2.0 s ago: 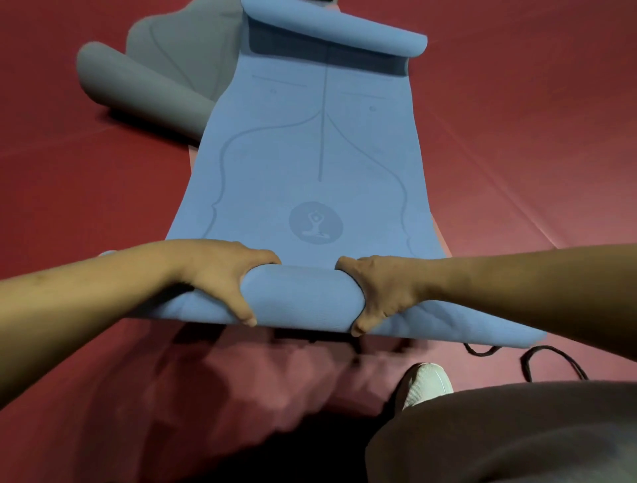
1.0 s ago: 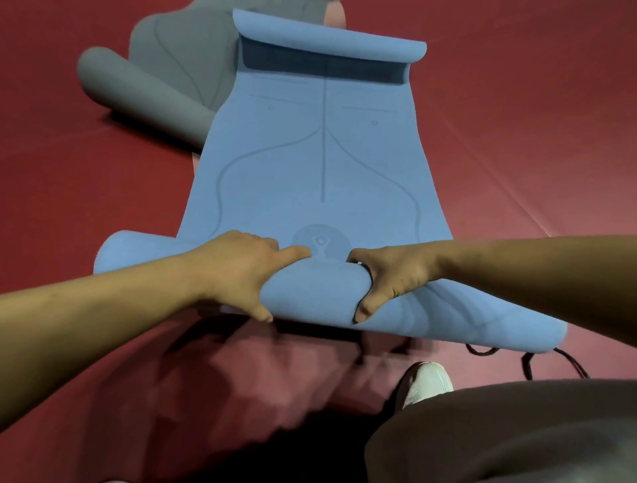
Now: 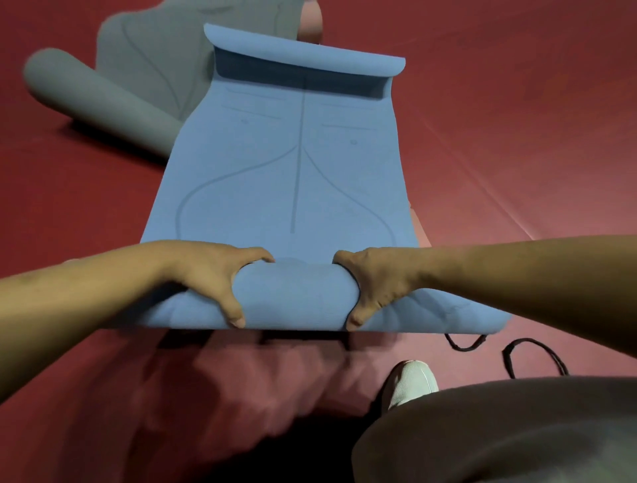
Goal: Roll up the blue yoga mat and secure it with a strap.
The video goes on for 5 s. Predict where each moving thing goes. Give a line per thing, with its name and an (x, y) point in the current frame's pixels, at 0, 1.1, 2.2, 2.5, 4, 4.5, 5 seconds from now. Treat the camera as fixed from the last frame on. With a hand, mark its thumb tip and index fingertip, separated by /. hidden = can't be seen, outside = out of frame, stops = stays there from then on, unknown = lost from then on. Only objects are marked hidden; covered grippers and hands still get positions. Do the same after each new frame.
blue yoga mat: (297, 234) (290, 253) (296, 254) (298, 260) (305, 275) (309, 272) (310, 281)
left hand: (244, 324)/(279, 264) (249, 346)/(287, 268) (259, 320)/(288, 251) (257, 341)/(292, 258) (267, 344)/(301, 258) (269, 326)/(288, 252) (260, 342)/(292, 272)
right hand: (349, 332)/(340, 280) (339, 334)/(323, 311) (331, 330)/(318, 281) (331, 323)/(326, 288) (345, 323)/(332, 285) (348, 327)/(332, 277) (343, 335)/(330, 288)

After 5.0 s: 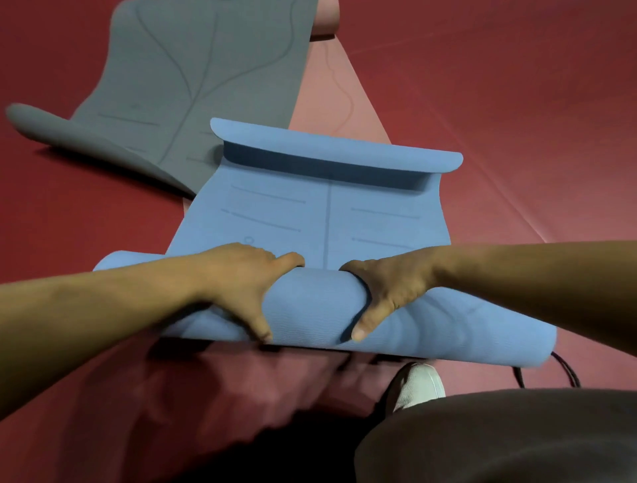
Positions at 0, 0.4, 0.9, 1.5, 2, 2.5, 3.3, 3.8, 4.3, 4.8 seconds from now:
blue yoga mat: (320, 279) (327, 281) (330, 298) (348, 316) (344, 312) (356, 310) (368, 300) (370, 303) (366, 314) (359, 317)
left hand: (268, 339)/(302, 268) (281, 326)/(316, 255) (282, 353)/(314, 281) (309, 329)/(328, 278) (297, 353)/(323, 287) (288, 354)/(339, 263) (303, 328)/(351, 239) (294, 323)/(355, 248) (302, 332)/(344, 257) (295, 345)/(346, 259)
right hand: (355, 336)/(341, 287) (364, 327)/(349, 290) (364, 340)/(346, 297) (388, 347)/(368, 334) (375, 335)/(353, 304) (383, 324)/(365, 314) (376, 311)/(365, 287) (388, 308)/(370, 282) (383, 330)/(356, 293) (376, 325)/(360, 298)

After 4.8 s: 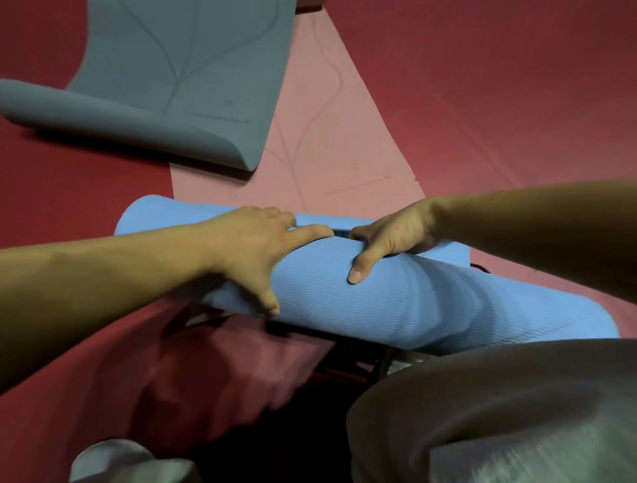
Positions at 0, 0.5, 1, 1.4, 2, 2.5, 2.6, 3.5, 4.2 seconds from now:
blue yoga mat: (343, 284) (335, 319) (331, 336) (331, 327) (338, 311) (334, 292) (336, 291) (331, 272) (323, 272)
left hand: (280, 312)/(330, 228) (281, 360)/(320, 291) (275, 372)/(298, 325) (284, 335)/(301, 305) (301, 343)/(312, 281) (307, 285)/(298, 269) (302, 282)/(302, 264) (302, 287)/(305, 233) (302, 291)/(291, 235)
right hand: (359, 289)/(347, 267) (349, 336)/(354, 302) (346, 365)/(348, 320) (343, 326)/(345, 310) (346, 283)/(351, 281) (344, 308)/(347, 263) (345, 300)/(350, 263) (350, 259)/(364, 246) (330, 311)/(326, 239)

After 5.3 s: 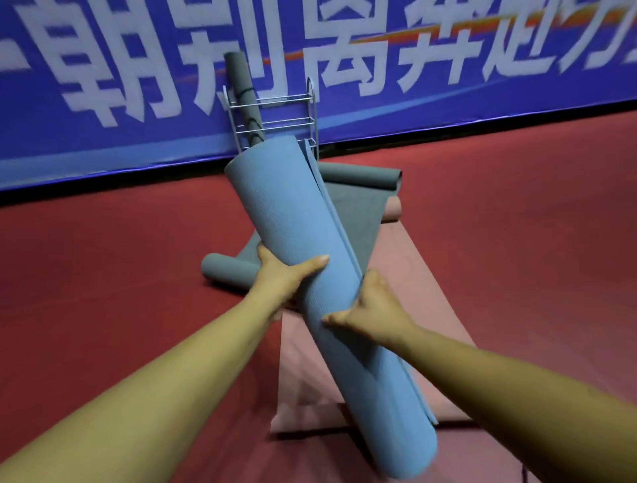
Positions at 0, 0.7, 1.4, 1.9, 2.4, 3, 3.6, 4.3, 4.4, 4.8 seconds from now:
blue yoga mat: (336, 304) (304, 256) (305, 289) (310, 251) (313, 298) (336, 306) (341, 305) (330, 300) (332, 301) (339, 302)
left hand: (329, 259)/(282, 245) (304, 277)/(276, 206) (311, 281)/(274, 238) (308, 229)/(287, 195) (328, 269)/(283, 230) (362, 290)/(307, 239) (357, 286)/(314, 233) (344, 275)/(303, 228) (346, 278)/(303, 225) (357, 294)/(311, 223)
right hand: (315, 317)/(349, 288) (349, 224)/(333, 213) (333, 268)/(338, 216) (327, 242)/(348, 190) (323, 286)/(343, 238) (285, 194)/(308, 176) (322, 188)/(332, 198) (359, 232)/(341, 216) (355, 236)/(347, 218) (350, 236)/(351, 219)

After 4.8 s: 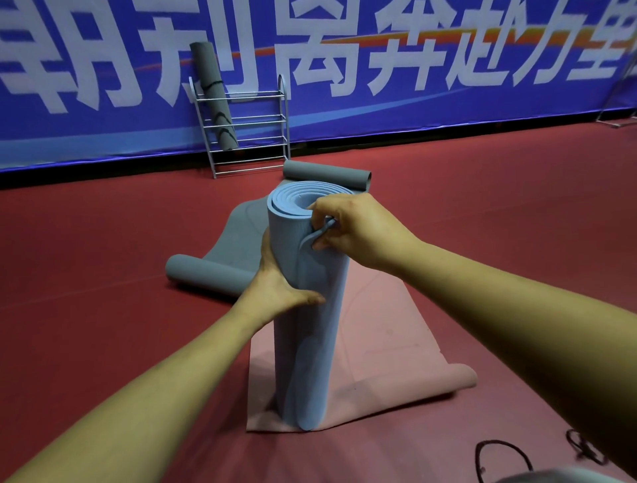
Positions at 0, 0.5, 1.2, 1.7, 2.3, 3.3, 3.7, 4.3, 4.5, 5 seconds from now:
blue yoga mat: (309, 309) (353, 309) (456, 311) (479, 330) (430, 320) (308, 317) (308, 317) (328, 328) (330, 337) (331, 341)
black elastic loop strap: (503, 458) (503, 458) (503, 458) (498, 470) (494, 360) (307, 268) (307, 266) (343, 271) (344, 279) (332, 309)
left hand: (326, 300)/(281, 229) (387, 292)/(339, 231) (505, 336)/(477, 270) (518, 360)/(499, 292) (469, 327)/(435, 254) (290, 307)/(297, 255) (318, 297)/(297, 238) (345, 317)/(309, 234) (349, 333)/(313, 239) (329, 357)/(311, 253)
right hand: (320, 244)/(321, 228) (395, 250)/(410, 228) (496, 399)/(509, 394) (524, 458)/(525, 454) (474, 337)/(473, 339) (331, 206)/(331, 207) (331, 201)/(334, 203) (344, 189)/(342, 198) (335, 202)/(336, 208) (355, 238)/(358, 246)

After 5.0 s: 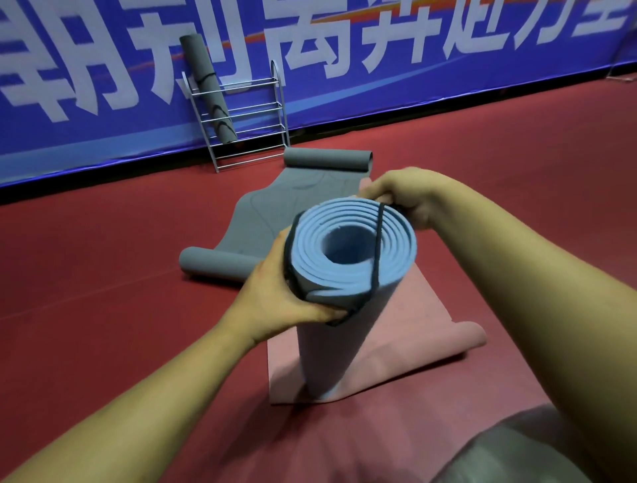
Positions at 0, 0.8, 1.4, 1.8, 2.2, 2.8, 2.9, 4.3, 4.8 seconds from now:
blue yoga mat: (340, 299) (289, 279) (301, 282) (302, 283) (301, 283) (302, 280) (299, 280) (314, 279) (302, 277)
black elastic loop strap: (338, 264) (276, 243) (287, 239) (291, 248) (287, 260) (298, 258) (296, 259) (316, 301) (309, 298)
left hand: (340, 314)/(316, 219) (274, 259)/(245, 204) (265, 213)/(242, 195) (240, 203)/(234, 205) (234, 256)/(242, 263) (260, 253)/(255, 245) (258, 254)/(258, 239) (298, 300)/(294, 270) (292, 310)/(283, 274)
right hand: (358, 205)/(360, 211) (332, 197)/(329, 172) (303, 245)/(303, 201) (305, 250)/(304, 206) (308, 247)/(308, 205) (329, 230)/(338, 245) (331, 226)/(336, 241) (351, 284)/(349, 283) (330, 303)/(328, 264)

